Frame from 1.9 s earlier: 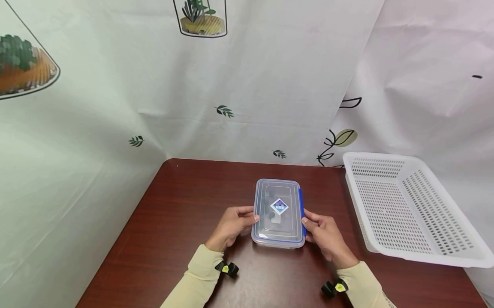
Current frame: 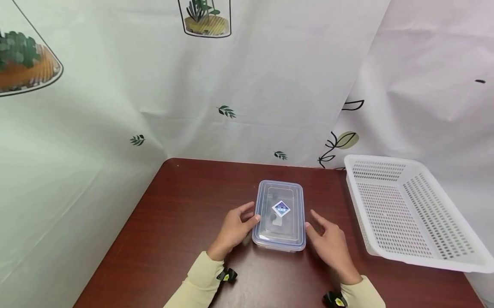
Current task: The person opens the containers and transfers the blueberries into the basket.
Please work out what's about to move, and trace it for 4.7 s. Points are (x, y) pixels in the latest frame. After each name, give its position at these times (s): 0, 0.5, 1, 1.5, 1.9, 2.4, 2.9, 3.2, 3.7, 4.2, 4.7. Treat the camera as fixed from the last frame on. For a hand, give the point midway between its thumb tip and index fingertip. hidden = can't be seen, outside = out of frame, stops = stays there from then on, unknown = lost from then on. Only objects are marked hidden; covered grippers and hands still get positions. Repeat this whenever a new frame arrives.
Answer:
clear plastic lid with diamond label: (280, 214) (280, 214) (280, 209) (229, 209) (209, 213) (210, 219) stops
left hand: (254, 212) (256, 216) (254, 212) (203, 214) (182, 220) (184, 225) (187, 216) (222, 212) (247, 222) (253, 226) (253, 226)
right hand: (307, 218) (299, 218) (299, 216) (245, 212) (221, 215) (219, 224) (215, 224) (227, 220) (264, 205) (262, 219) (257, 229)

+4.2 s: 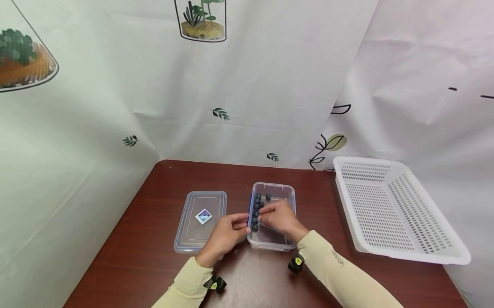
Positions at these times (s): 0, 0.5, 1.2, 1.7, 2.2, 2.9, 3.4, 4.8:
blueberry: (255, 228) (255, 228) (254, 227) (268, 205) (327, 181) (372, 193) (354, 203) hidden
right hand: (255, 219) (251, 229) (250, 228) (264, 204) (328, 181) (373, 193) (375, 194) (272, 203)

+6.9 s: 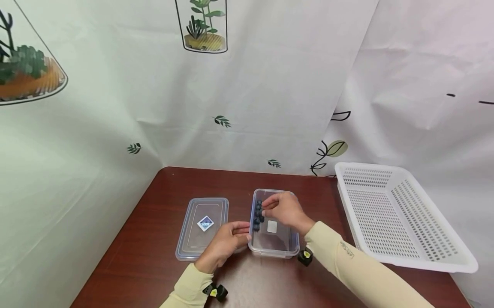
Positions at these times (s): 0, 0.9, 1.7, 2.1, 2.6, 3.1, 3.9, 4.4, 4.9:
blueberry: (263, 212) (371, 182) (383, 208) stops
right hand: (259, 212) (366, 181) (364, 188) (334, 182) (296, 191) (267, 207) (252, 226) (254, 230) (251, 231)

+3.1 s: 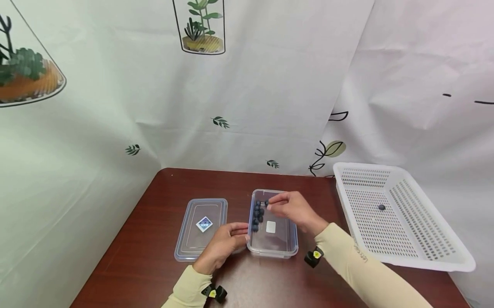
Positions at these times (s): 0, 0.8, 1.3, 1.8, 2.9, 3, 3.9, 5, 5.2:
blueberry: (255, 228) (255, 228) (256, 230) (255, 230) (287, 198) (297, 195) (365, 190) (365, 200) (365, 200)
right hand: (265, 208) (250, 226) (252, 230) (250, 231) (286, 197) (296, 194) (366, 190) (369, 197) (360, 194)

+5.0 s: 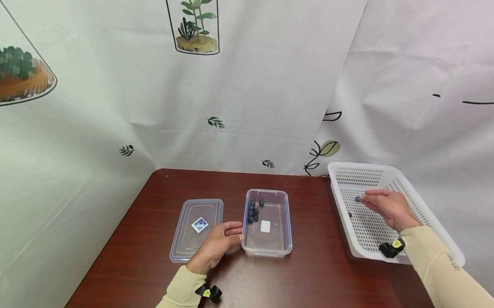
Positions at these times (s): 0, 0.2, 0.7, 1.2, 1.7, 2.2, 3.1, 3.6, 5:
blueberry: (255, 218) (255, 218) (255, 218) (255, 218) (255, 218) (255, 218) (255, 221) (254, 222) (280, 235)
right hand: (362, 196) (354, 193) (331, 184) (295, 185) (263, 196) (254, 210) (252, 223) (252, 224) (270, 195)

